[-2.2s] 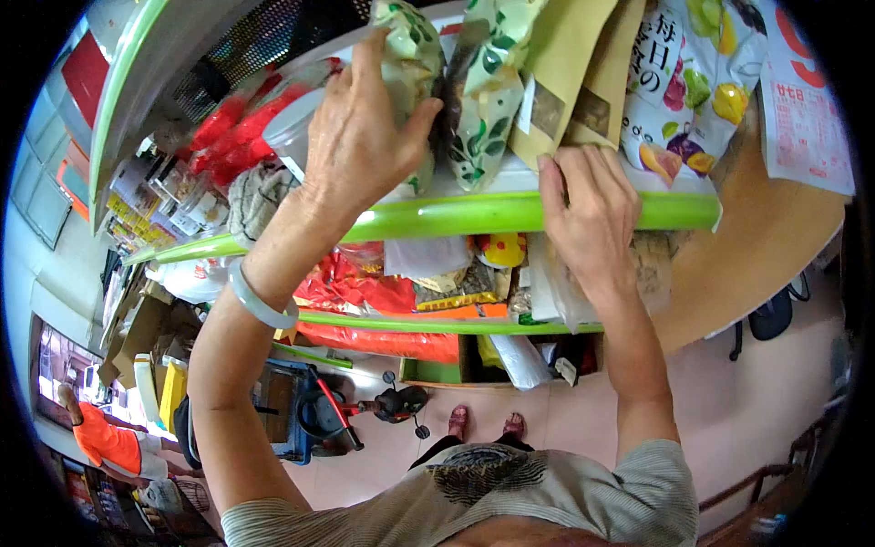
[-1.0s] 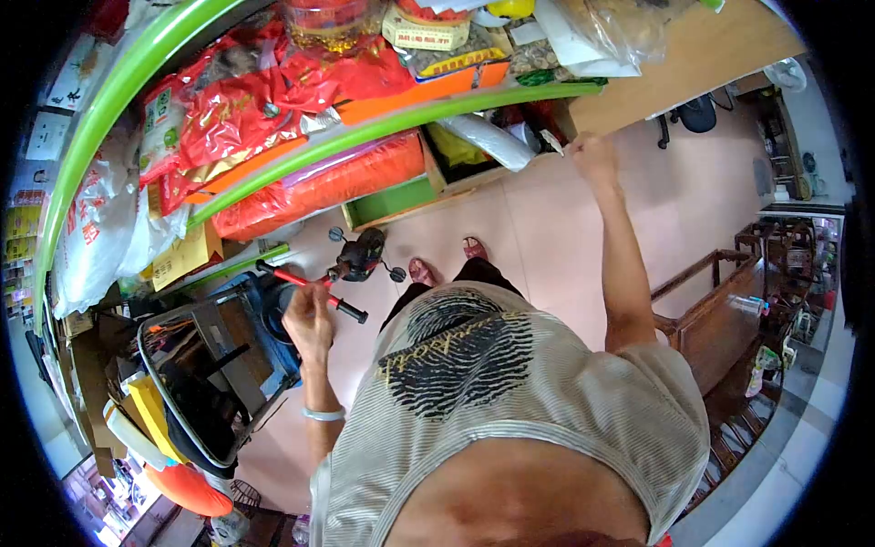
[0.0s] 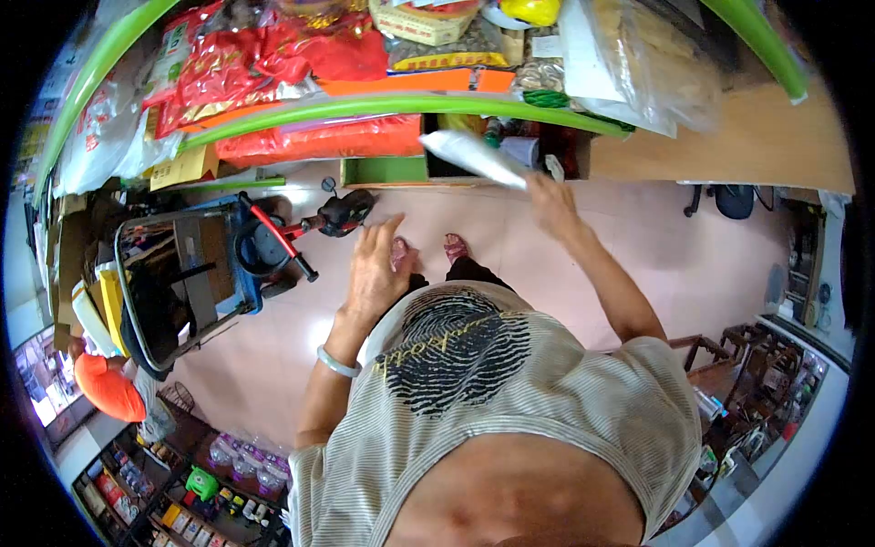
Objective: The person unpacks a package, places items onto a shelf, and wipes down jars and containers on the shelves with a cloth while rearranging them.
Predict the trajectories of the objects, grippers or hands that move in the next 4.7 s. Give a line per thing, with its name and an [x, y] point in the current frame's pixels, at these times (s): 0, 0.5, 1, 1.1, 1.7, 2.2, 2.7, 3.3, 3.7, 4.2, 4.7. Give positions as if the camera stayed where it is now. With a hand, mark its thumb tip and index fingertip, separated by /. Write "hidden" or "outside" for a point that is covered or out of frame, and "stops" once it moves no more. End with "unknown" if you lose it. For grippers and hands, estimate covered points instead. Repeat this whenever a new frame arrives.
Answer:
white padded mailer with label: [474, 157] [428, 259] [435, 289] [430, 295] [432, 347] [394, 306] [374, 282] [344, 305] [322, 307] [323, 270] [327, 308]
black bubble mailer: [558, 153] [562, 149] [578, 166] [585, 173] [487, 291] [383, 163] [338, 153] [306, 197] [288, 214] [331, 163] [293, 253]
left hand: [410, 251]/[399, 217] [401, 269]/[414, 254] [402, 309]/[418, 288] [400, 312]/[415, 293] [400, 341]/[416, 338] [360, 327]/[370, 308] [354, 307]/[359, 278] [333, 342]/[328, 322] [311, 356]/[258, 314] [385, 362]/[370, 322] [384, 346]/[370, 323]
right hand: [533, 190]/[527, 180] [538, 192]/[567, 153] [600, 173]/[595, 155] [609, 184]/[603, 164] [528, 314]/[510, 304] [543, 389]/[460, 252] [385, 331]/[399, 268] [356, 383]/[350, 286] [338, 354]/[343, 288] [341, 325]/[366, 268] [410, 236]/[405, 206]

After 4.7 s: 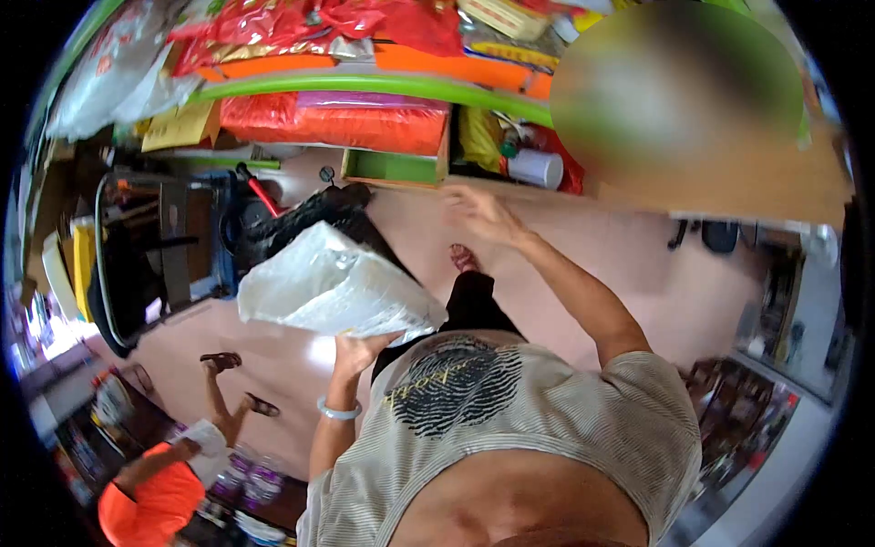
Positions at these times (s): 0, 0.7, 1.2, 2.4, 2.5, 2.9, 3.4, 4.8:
white padded mailer with label: [339, 290] [359, 317] [303, 400] [344, 497] [348, 498] [369, 484] [362, 482] [350, 476]
black bubble mailer: [304, 226] [291, 289] [236, 354] [303, 502] [306, 505] [332, 502] [326, 498] [325, 486]
plastic-wrapped metal ladle: hidden hidden hidden [255, 412] [257, 423] [292, 427] [300, 466] [279, 482]
left hand: [400, 338]/[387, 311] [424, 333]/[390, 322] [386, 400]/[367, 391] [367, 473]/[356, 475] [368, 475]/[358, 477] [393, 470]/[381, 474] [398, 473]/[379, 477] [371, 472]/[347, 470]
right hand: [447, 220]/[441, 191] [492, 110]/[494, 104] [493, 140]/[488, 137] [271, 411]/[262, 402] [282, 420]/[268, 414] [284, 413]/[279, 408] [295, 452]/[290, 447] [287, 466]/[278, 459]

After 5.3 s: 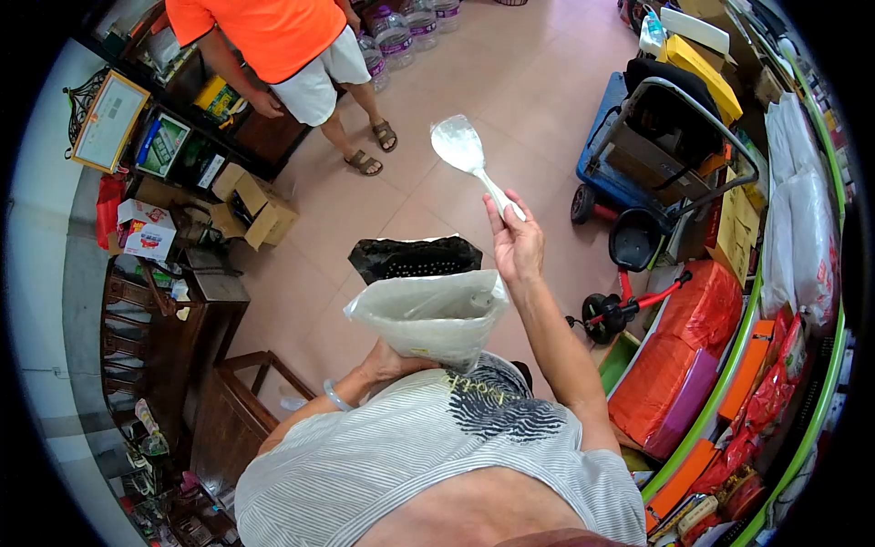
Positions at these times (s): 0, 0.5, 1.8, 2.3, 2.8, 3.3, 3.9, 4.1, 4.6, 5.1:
white padded mailer with label: [431, 317] [430, 311] [449, 281] [562, 383] [591, 449] [633, 480] [647, 472] [647, 472] [654, 456] [651, 443]
black bubble mailer: [416, 258] [416, 253] [468, 201] [622, 335] [651, 413] [675, 452] [688, 462] [687, 461] [697, 446] [703, 441]
plastic-wrapped metal ladle: [469, 159] [464, 153] [573, 274] [558, 476] [569, 494] [602, 520] outside [722, 534] [740, 505] [721, 462]
left hand: [441, 367]/[439, 315] [437, 356]/[430, 309] [444, 363]/[460, 331] [513, 421]/[538, 403] [539, 479]/[561, 471] [604, 497]/[621, 480] [620, 478]/[637, 462] [624, 473]/[643, 456] [629, 459]/[650, 440] [631, 448]/[654, 426]
right hand: [511, 206]/[506, 193] [512, 194]/[500, 182] [581, 307]/[579, 297] [547, 489]/[551, 486] [547, 512]/[552, 503] [569, 530]/[582, 523] outside [712, 522]/[718, 516] [723, 498]/[724, 495] [704, 490]/[711, 486]

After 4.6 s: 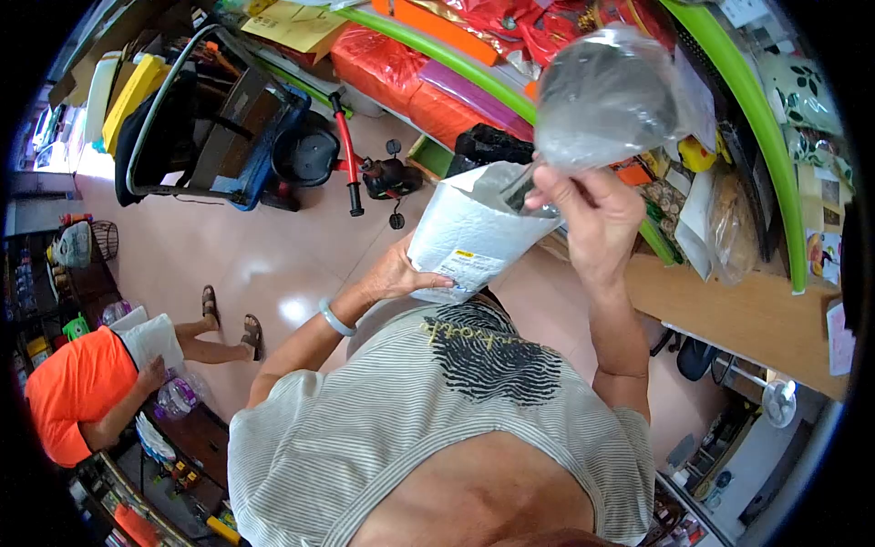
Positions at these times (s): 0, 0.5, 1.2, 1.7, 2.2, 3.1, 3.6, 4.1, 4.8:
white padded mailer with label: [472, 232] [441, 248] [445, 236] [435, 246] [429, 254] [427, 166] [627, 246] [794, 231] hidden
black bubble mailer: [489, 148] [476, 146] [427, 146] [441, 148] [462, 155] [591, 168] [682, 188] hidden hidden
plastic-wrapped metal ladle: [595, 116] [443, 199] [453, 179] [427, 218] hidden hidden hidden hidden hidden
left hand: [449, 287]/[449, 234] [429, 289]/[423, 238] [424, 297]/[422, 243] [426, 301]/[423, 251] [427, 311]/[426, 255] [436, 253]/[430, 219] [562, 301]/[591, 230] [765, 290]/[756, 221] unknown
right hand: [542, 175]/[540, 169] [487, 237]/[486, 220] [481, 129]/[478, 108] [447, 213]/[444, 202] [437, 236]/[433, 228] [449, 245]/[459, 204] [595, 322]/[649, 236] [804, 311]/[817, 235] [811, 245]/[818, 248]

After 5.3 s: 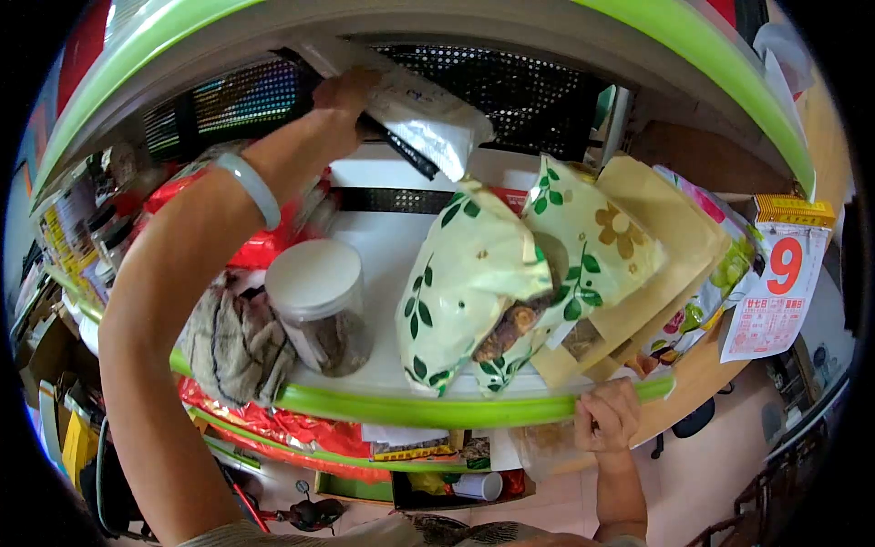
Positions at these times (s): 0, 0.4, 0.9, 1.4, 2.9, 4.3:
white padded mailer with label: [403, 103] [426, 101] [456, 114] [407, 134] [437, 141] [474, 124]
black bubble mailer: [399, 148] [431, 142] [445, 154] [367, 192] hidden hidden
left hand: [379, 72]/[377, 75] [398, 72]/[393, 78] [436, 82]/[429, 79] [395, 95]/[398, 100] [423, 150]/[420, 137] [502, 219]/[520, 202]

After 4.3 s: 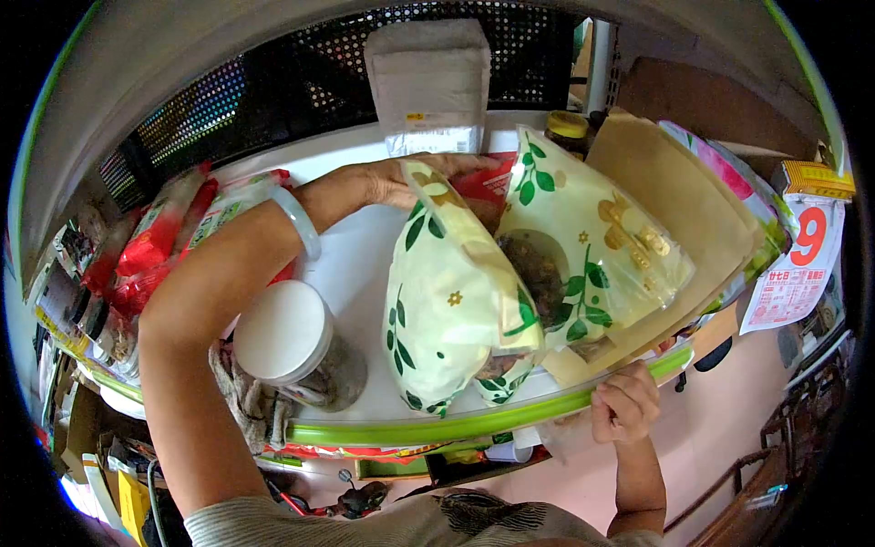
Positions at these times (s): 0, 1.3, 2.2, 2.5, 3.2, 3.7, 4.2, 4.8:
white padded mailer with label: [429, 96] [415, 109] [402, 96] [364, 109] [327, 140] [294, 139] [277, 172] [336, 149]
left hand: [482, 205]/[502, 175] [416, 136]/[403, 107] [390, 94]/[379, 73] [347, 85]/[350, 76] [310, 111]/[311, 97] [270, 109]/[273, 92] [262, 151]/[241, 116] [296, 116]/[286, 99]

